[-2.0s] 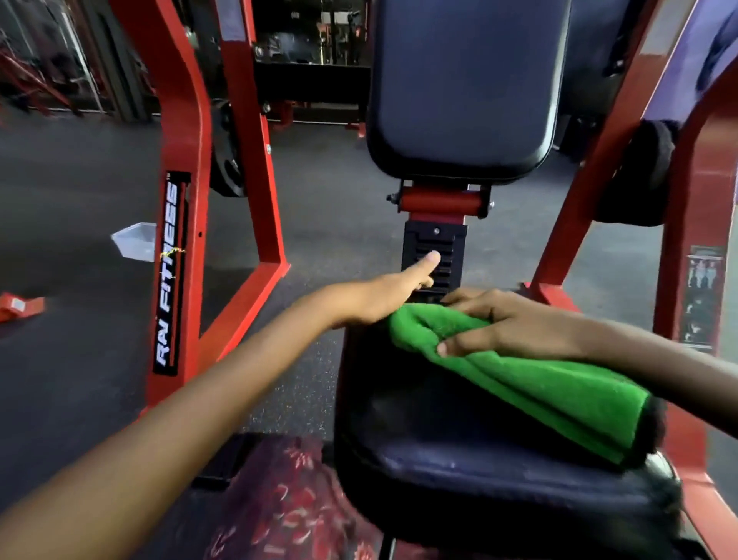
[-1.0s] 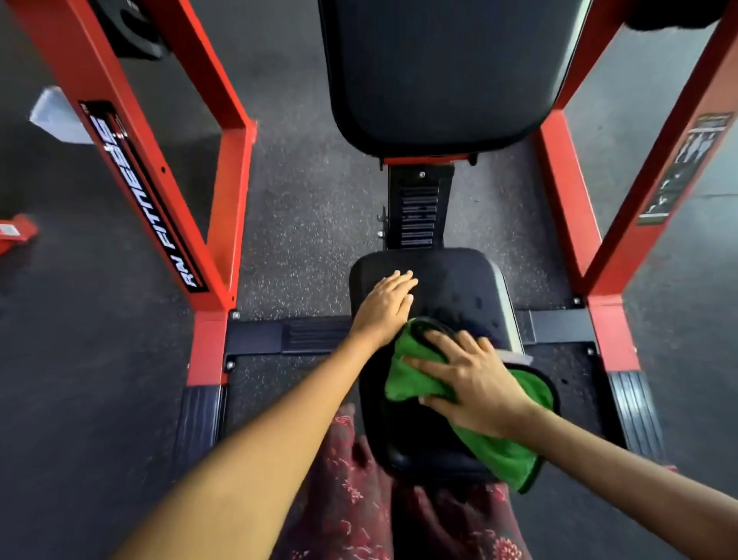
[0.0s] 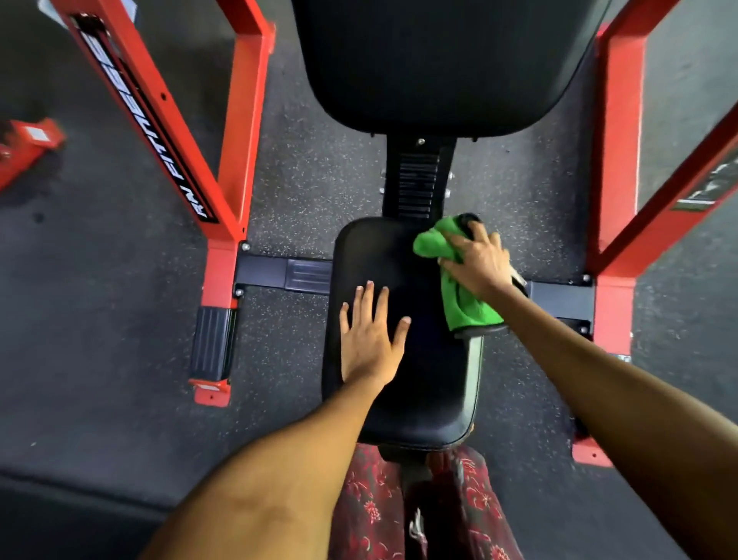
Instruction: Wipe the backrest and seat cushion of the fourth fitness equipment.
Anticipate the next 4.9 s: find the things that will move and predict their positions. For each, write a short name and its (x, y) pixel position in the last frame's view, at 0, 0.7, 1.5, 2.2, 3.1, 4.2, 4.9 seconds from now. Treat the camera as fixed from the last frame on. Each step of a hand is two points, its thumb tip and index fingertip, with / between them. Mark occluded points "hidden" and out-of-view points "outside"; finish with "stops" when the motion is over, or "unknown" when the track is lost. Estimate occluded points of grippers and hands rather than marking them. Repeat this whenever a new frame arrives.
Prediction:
green microfiber cloth with black trim: (464, 277) (419, 257) (463, 300) (472, 330) (474, 360) (468, 413) (458, 446)
left hand: (403, 315)/(382, 286) (409, 320)/(382, 294) (392, 314)/(381, 290) (388, 313)/(377, 286) (447, 322)/(410, 285) (402, 347)/(404, 316) (347, 402)/(343, 360)
right hand: (440, 261)/(445, 231) (384, 249)/(373, 224) (442, 278)/(448, 250) (457, 299)/(475, 271) (459, 329)/(475, 292) (437, 399)/(440, 361) (461, 457)/(398, 446)

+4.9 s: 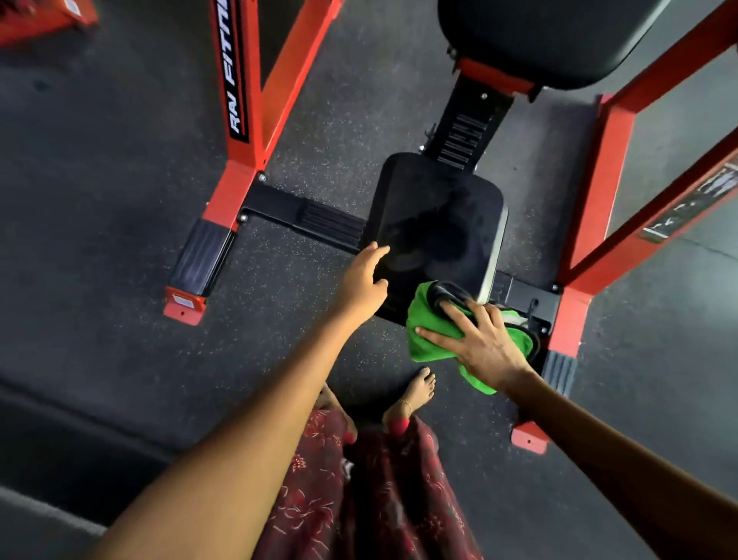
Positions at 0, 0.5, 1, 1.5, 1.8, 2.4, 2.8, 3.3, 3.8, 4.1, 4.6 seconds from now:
green microfiber cloth with black trim: (467, 335) (434, 318) (411, 264) (402, 235) (403, 214) (414, 187) (419, 175) (453, 188) (478, 201) (459, 223) (465, 254)
left hand: (380, 279)/(384, 245) (364, 250)/(365, 251) (376, 266)/(372, 285) (410, 261)/(341, 268) (397, 251)/(345, 257) (420, 205)/(370, 217) (417, 213)/(378, 211) (416, 202)/(379, 189) (410, 209)/(378, 194) (414, 203)/(376, 197) (371, 207)/(373, 205)
right hand: (462, 353)/(418, 323) (417, 337)/(380, 301) (368, 258)/(367, 232) (357, 242)/(356, 223) (354, 224)/(358, 208) (373, 186)/(372, 173) (381, 166)/(385, 153) (422, 181)/(423, 168) (441, 196)/(439, 179) (427, 213)/(426, 197) (427, 248)/(419, 225)

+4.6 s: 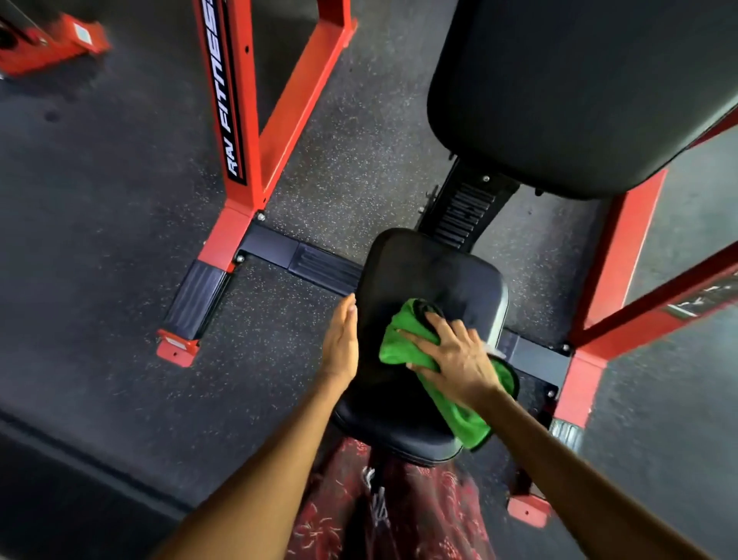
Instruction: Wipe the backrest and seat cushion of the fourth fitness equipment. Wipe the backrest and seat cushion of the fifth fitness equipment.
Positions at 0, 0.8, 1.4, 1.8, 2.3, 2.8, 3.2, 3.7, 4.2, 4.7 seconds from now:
green microfiber cloth with black trim: (450, 369) (468, 371) (456, 296) (466, 282) (493, 312) (461, 359) (500, 377) outside outside hidden
left hand: (349, 308)/(355, 297) (383, 306)/(360, 298) (434, 336)/(385, 302) (431, 334)/(385, 310) (429, 334)/(387, 302) (421, 339)/(391, 303) (523, 384)/(510, 375) outside outside unknown
right hand: (408, 360)/(402, 327) (434, 361)/(424, 327) (421, 289)/(416, 258) (431, 273)/(430, 243) (462, 294)/(469, 267) (443, 324)/(459, 297) (536, 339)/(563, 325) outside outside unknown

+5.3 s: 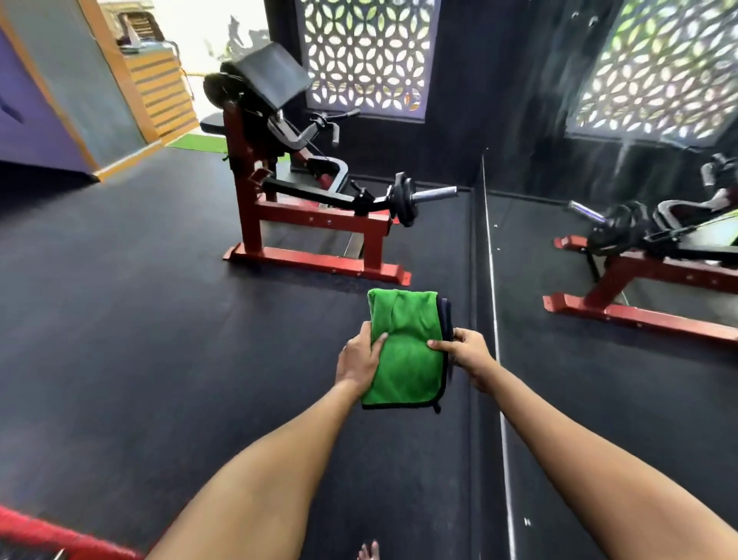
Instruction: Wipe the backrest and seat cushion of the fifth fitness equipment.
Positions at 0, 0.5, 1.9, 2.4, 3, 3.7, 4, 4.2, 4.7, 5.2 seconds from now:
green microfiber cloth with black trim: (406, 349) (446, 228) (431, 138) (418, 136) (408, 124) (400, 93) (388, 86) (381, 81) (348, 79) (314, 68)
left hand: (384, 333)/(373, 334) (432, 218)/(423, 221) (424, 133)/(417, 137) (411, 131)/(405, 136) (405, 119)/(399, 124) (395, 89)/(390, 92) (382, 83)/(377, 86) (376, 79)/(371, 82) (345, 78)/(342, 83) (310, 69)/(311, 73)
right hand: (427, 351)/(434, 341) (459, 227)/(467, 221) (437, 138)/(439, 135) (422, 135)/(423, 133) (412, 123)/(409, 122) (403, 92)/(406, 90) (392, 84)/(393, 84) (385, 78)/(386, 79) (351, 75)/(349, 76) (316, 63)/(314, 64)

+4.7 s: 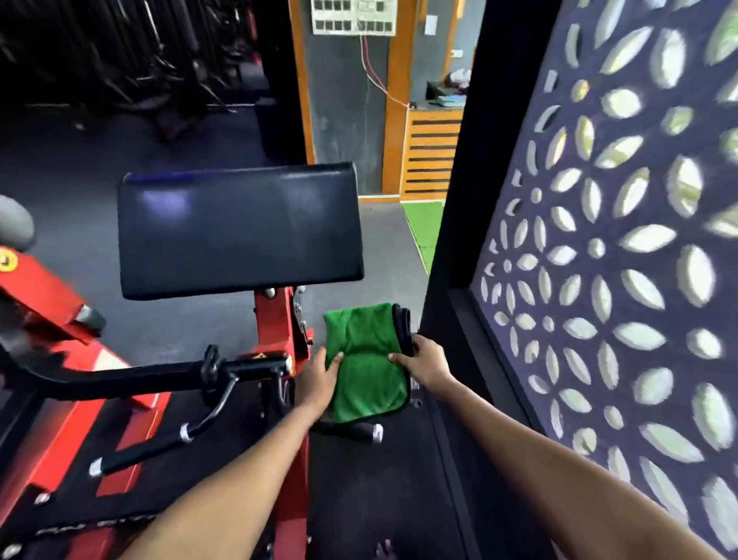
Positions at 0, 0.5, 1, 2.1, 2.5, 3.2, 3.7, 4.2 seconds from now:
green microfiber cloth with black trim: (368, 361) (347, 264) (316, 213) (322, 190) (323, 195) (331, 204) stops
left hand: (340, 354)/(335, 354) (321, 264)/(316, 272) (290, 212)/(285, 223) (304, 191)/(297, 193) (280, 150)/(273, 162) (275, 161)/(267, 170) stops
right hand: (387, 357)/(397, 353) (365, 255)/(372, 253) (326, 195)/(337, 191) (305, 199)/(310, 177) (293, 204)/(309, 179) (309, 209)/(312, 183) (313, 210)/(311, 181) (308, 205)/(310, 174)

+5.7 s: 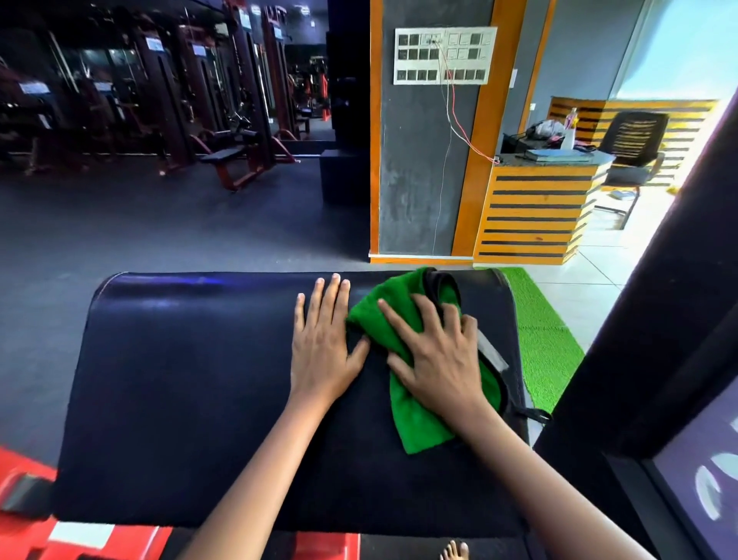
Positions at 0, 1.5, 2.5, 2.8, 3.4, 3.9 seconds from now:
green microfiber cloth with black trim: (429, 356) (367, 325) (288, 354) (256, 342) (215, 318) (155, 344)
left hand: (364, 327)/(342, 283) (233, 357)/(201, 325) (188, 359)/(146, 347) (173, 362)/(140, 346) (179, 381)/(120, 364) (125, 412)/(93, 404)
right hand: (388, 351)/(387, 296) (321, 316)/(332, 276) (253, 376)/(229, 330) (215, 367)/(199, 322) (167, 322)/(145, 288) (101, 363)/(67, 331)

